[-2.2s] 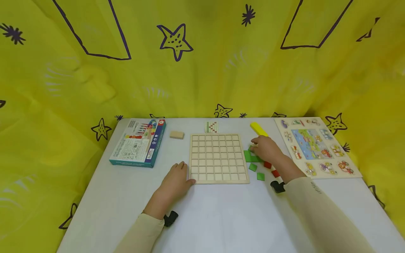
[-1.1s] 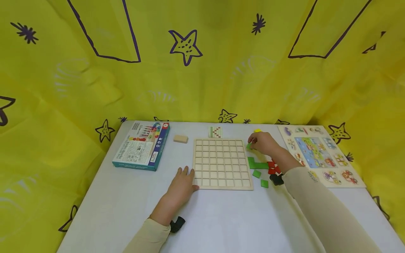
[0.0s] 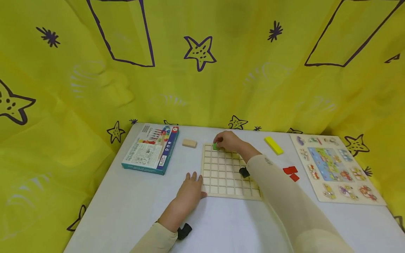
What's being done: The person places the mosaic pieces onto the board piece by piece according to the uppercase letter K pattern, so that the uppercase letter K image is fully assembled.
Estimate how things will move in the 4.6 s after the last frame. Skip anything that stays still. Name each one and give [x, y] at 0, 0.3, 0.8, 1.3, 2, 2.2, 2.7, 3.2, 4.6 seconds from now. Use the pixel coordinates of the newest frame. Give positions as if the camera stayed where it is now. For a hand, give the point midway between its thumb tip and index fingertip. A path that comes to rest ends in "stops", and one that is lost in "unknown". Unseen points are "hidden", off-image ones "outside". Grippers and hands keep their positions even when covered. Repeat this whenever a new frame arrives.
green square mosaic tile: [276, 175] [276, 175] [276, 175] [276, 175] [276, 175] [275, 175] [275, 174] [270, 158] [215, 152]
right hand: [217, 145] [216, 147] [216, 147] [241, 140] [277, 169] [276, 174] [277, 173] [273, 158] [217, 151]

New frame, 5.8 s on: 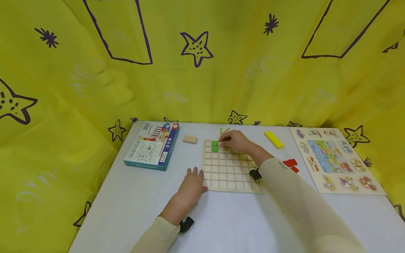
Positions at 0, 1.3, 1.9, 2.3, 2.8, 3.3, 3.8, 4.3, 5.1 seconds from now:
green square mosaic tile: hidden [268, 168] [269, 167] [265, 148] [240, 143] [220, 147] [215, 153] stops
right hand: [223, 143] [270, 167] [272, 166] [268, 149] [243, 143] [224, 146] [217, 152] stops

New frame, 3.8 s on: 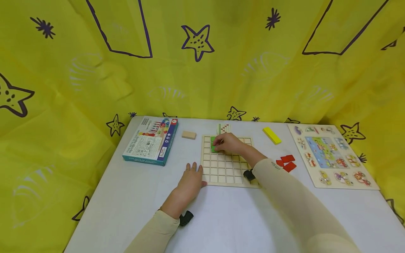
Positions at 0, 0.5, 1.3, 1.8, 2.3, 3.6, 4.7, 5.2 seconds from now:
green square mosaic tile: [266, 172] [266, 172] [266, 172] [266, 172] [266, 172] [258, 152] [217, 150] [215, 156]
right hand: [216, 148] [216, 151] [217, 149] [249, 145] [270, 163] [262, 152] [221, 148] [216, 156]

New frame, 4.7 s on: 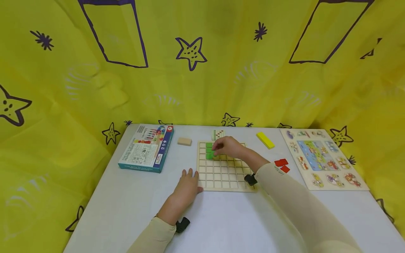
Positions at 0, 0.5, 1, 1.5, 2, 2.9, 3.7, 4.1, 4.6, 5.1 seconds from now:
green square mosaic tile: [212, 155] [210, 161] stops
green square mosaic tile: [268, 186] [268, 186] [268, 186] [268, 186] [268, 186] [268, 186] [268, 185] [268, 185] [265, 176] [248, 158]
right hand: [216, 153] [211, 161] [212, 163] [212, 163] [216, 159] [256, 167] [271, 186] [270, 187] [268, 175] [252, 158]

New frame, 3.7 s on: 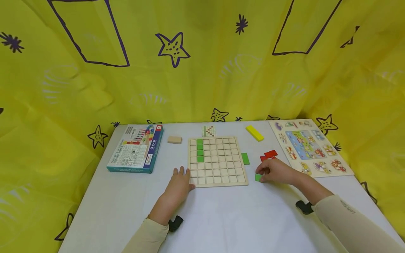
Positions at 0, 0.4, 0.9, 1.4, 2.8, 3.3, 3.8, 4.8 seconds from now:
green square mosaic tile: [258, 177] [258, 178] [255, 169] [238, 152] [200, 165] stops
right hand: [261, 178] [261, 180] [258, 168] [241, 152] [203, 164] [203, 167] [203, 165] [245, 153]

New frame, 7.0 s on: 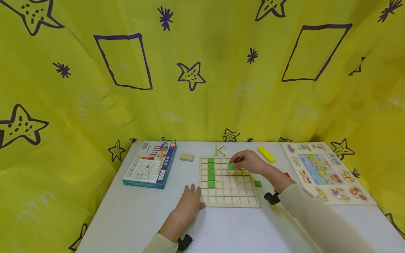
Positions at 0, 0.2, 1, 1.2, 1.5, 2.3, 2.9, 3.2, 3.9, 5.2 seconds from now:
green square mosaic tile: [231, 166] [228, 169] [212, 190] stops
green square mosaic tile: [258, 183] [258, 183] [258, 183] [258, 183] [258, 183] [258, 183] [258, 183] [258, 183] [258, 182] [218, 183]
right hand: [235, 165] [231, 168] [215, 189] [215, 190] [215, 192] [233, 174] [260, 175] [262, 183] [262, 182] [222, 183]

